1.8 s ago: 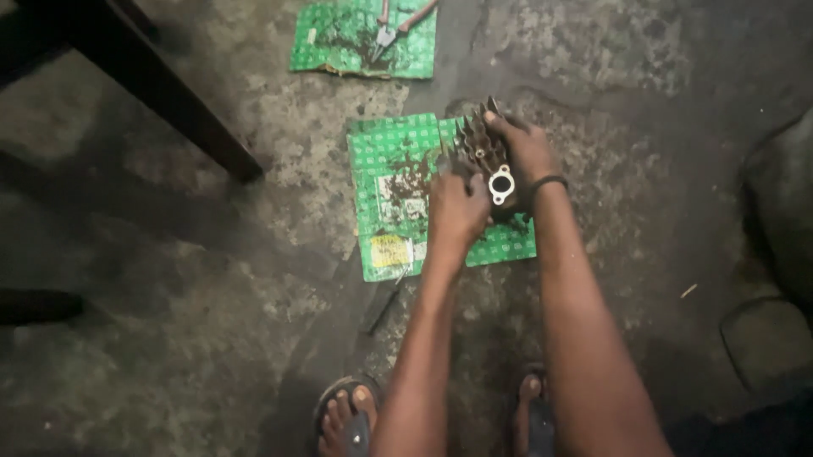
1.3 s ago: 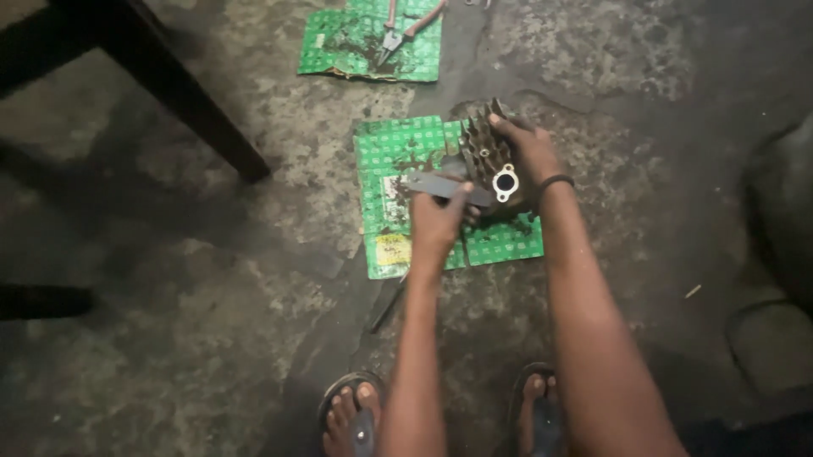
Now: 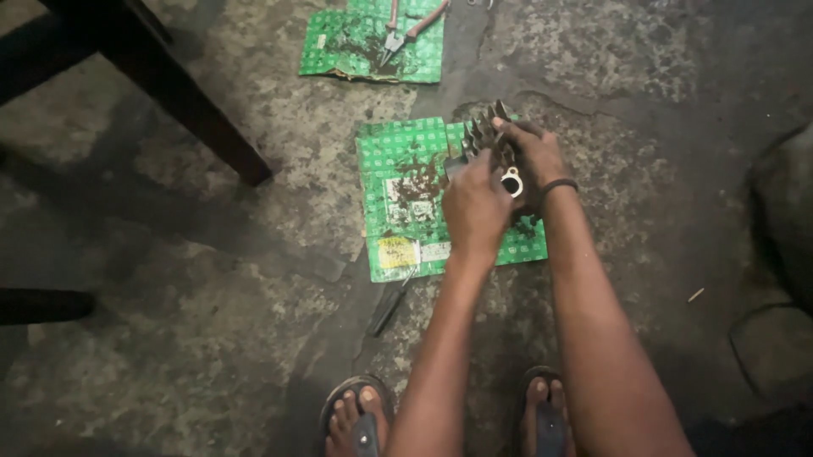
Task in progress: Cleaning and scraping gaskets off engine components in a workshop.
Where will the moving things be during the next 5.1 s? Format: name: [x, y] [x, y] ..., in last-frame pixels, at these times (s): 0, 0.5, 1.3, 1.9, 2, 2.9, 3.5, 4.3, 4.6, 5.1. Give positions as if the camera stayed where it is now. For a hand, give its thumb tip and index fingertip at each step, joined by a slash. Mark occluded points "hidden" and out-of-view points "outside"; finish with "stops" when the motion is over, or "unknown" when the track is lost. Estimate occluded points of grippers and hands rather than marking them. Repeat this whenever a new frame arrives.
flat metal scraper blade: [495, 152] [466, 139] [468, 137] [494, 139] [503, 143] [475, 144] [481, 144] [481, 137] [504, 139] [502, 142]
left hand: [495, 168]/[488, 160] [487, 156]/[481, 148] [478, 168]/[479, 146] [493, 162]/[504, 135] [487, 166]/[501, 142] [484, 174]/[482, 158] [487, 174]/[489, 157] [498, 162]/[491, 154] [503, 159]/[497, 145] [504, 166]/[504, 151]

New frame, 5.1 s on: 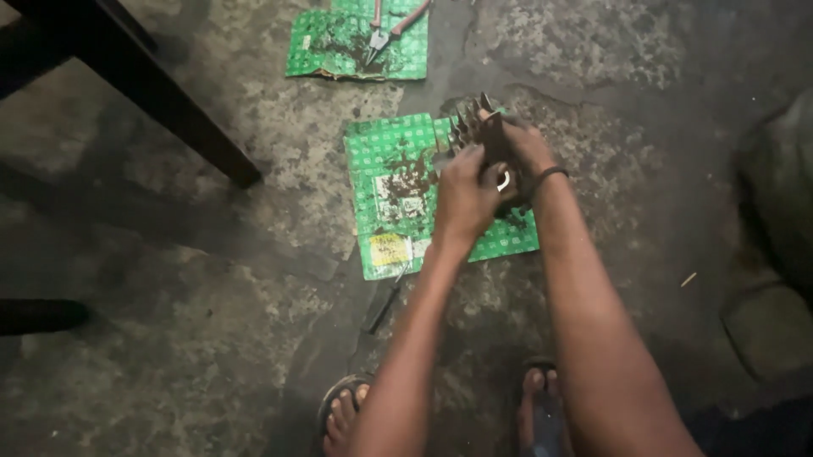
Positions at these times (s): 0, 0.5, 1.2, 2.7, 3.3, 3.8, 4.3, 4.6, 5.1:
finned engine cylinder head: [495, 161] [491, 162] [490, 162] [496, 164] [495, 167] [479, 156] [479, 156] [486, 165] [483, 164]
flat metal scraper blade: [493, 140] [490, 139] [485, 126] [500, 127] [488, 145] [493, 159] [458, 154] [474, 127] [488, 129]
left hand: [495, 164]/[495, 148] [498, 165]/[494, 148] [491, 159]/[490, 141] [493, 154]/[495, 135] [489, 178]/[485, 163] [495, 185]/[490, 176] [467, 180]/[462, 153] [485, 162]/[474, 152] [478, 159]/[487, 133]

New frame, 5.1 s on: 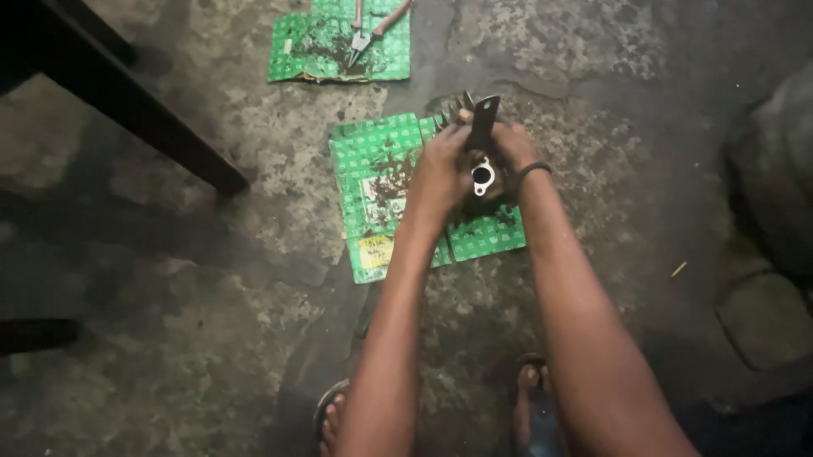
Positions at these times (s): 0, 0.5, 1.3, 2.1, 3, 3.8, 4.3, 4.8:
flat metal scraper blade: [481, 127] [429, 106] [455, 151] [453, 145] [465, 165] [456, 151] [464, 157] [460, 158]
left hand: [473, 157]/[481, 131] [453, 125]/[444, 120] [468, 153]/[463, 140] [480, 156]/[475, 147] [480, 152]/[476, 139] [478, 142]/[481, 125] [485, 148]/[484, 135] [480, 146]/[481, 140]
right hand: [479, 120]/[474, 121] [474, 115]/[472, 114] [480, 112]/[478, 115] [483, 111]/[479, 115] [479, 105]/[473, 111] stops

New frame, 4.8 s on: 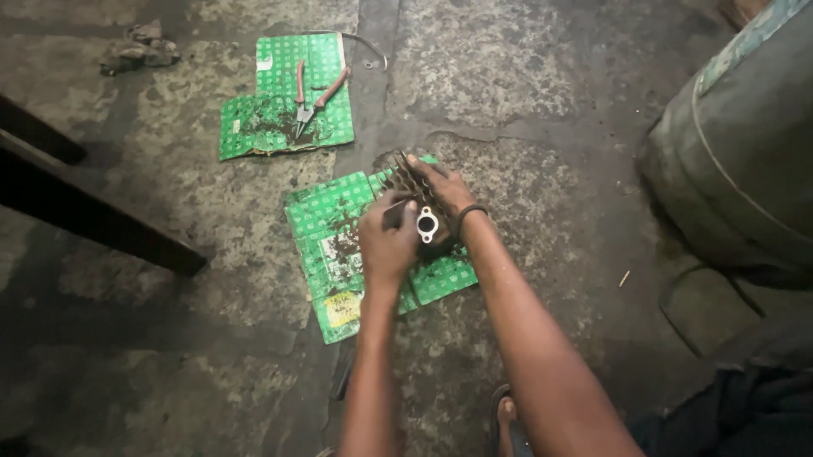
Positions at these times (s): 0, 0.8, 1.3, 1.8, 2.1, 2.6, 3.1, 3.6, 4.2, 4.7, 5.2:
finned engine cylinder head: [422, 208] [418, 208] [417, 205] [417, 208] [420, 204] [422, 212] [409, 213] [415, 213] [414, 215] [405, 211] [411, 213]
flat metal scraper blade: [395, 213] [390, 209] [382, 200] [372, 214] [391, 197] [392, 190] [359, 216] [385, 219] [380, 211] [362, 209] [379, 220]
left hand: [411, 201]/[411, 195] [402, 197]/[400, 182] [395, 192]/[391, 177] [399, 204]/[401, 190] [401, 184]/[400, 168] [400, 186]/[405, 173] [374, 206]/[376, 197] [395, 205]/[393, 191] [395, 201]/[394, 187] [378, 201]/[380, 196] [391, 205]/[388, 193]
right hand: [412, 160]/[408, 166] [411, 162]/[408, 169] [412, 158]/[407, 167] [412, 161]/[408, 168] [413, 159]/[408, 167] [410, 165]/[409, 172] [411, 177]/[413, 173] stops

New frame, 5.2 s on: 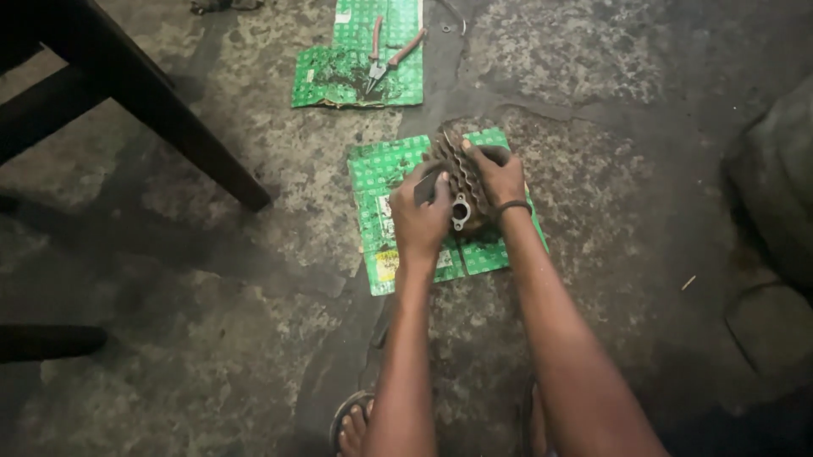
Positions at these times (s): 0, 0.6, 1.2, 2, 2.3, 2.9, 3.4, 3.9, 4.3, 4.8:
flat metal scraper blade: [428, 188] [433, 189] [442, 187] [435, 178] [435, 175] [434, 169] [415, 177] [411, 168] [415, 171] [446, 173]
left hand: [443, 174]/[441, 162] [445, 175]/[442, 160] [451, 179]/[447, 168] [441, 164]/[438, 139] [458, 170]/[455, 161] [447, 159]/[440, 150] [423, 161]/[427, 160] [423, 155]/[419, 145] [426, 154]/[424, 144] [451, 164]/[445, 154]

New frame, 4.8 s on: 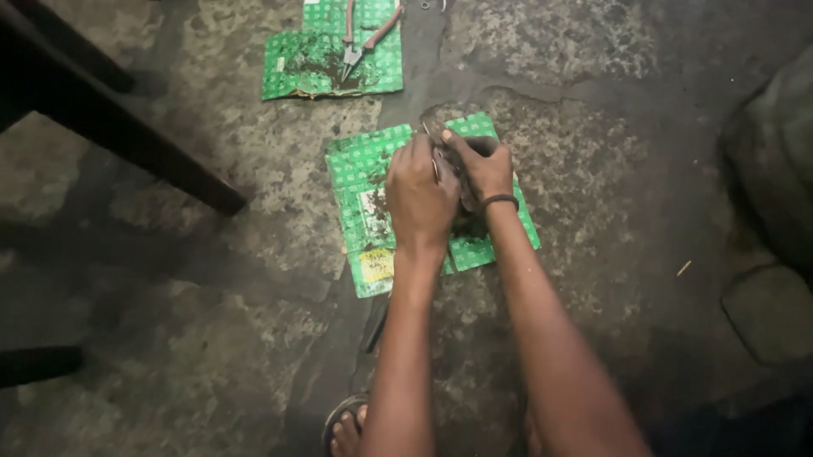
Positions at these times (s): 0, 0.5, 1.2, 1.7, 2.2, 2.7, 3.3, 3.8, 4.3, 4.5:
finned engine cylinder head: [460, 182] [454, 181] [447, 177] [450, 180] [448, 178] stops
flat metal scraper blade: [434, 165] [410, 165] [382, 156] [412, 158] [400, 167] [396, 139] [394, 141] [353, 161] [403, 188] [408, 181]
left hand: [439, 155]/[432, 145] [422, 148]/[423, 146] [392, 141]/[390, 137] [421, 146]/[420, 137] [418, 161]/[413, 152] [406, 128]/[404, 118] [405, 138]/[404, 124] [363, 155]/[365, 145] [407, 180]/[418, 183] [411, 192]/[409, 170]

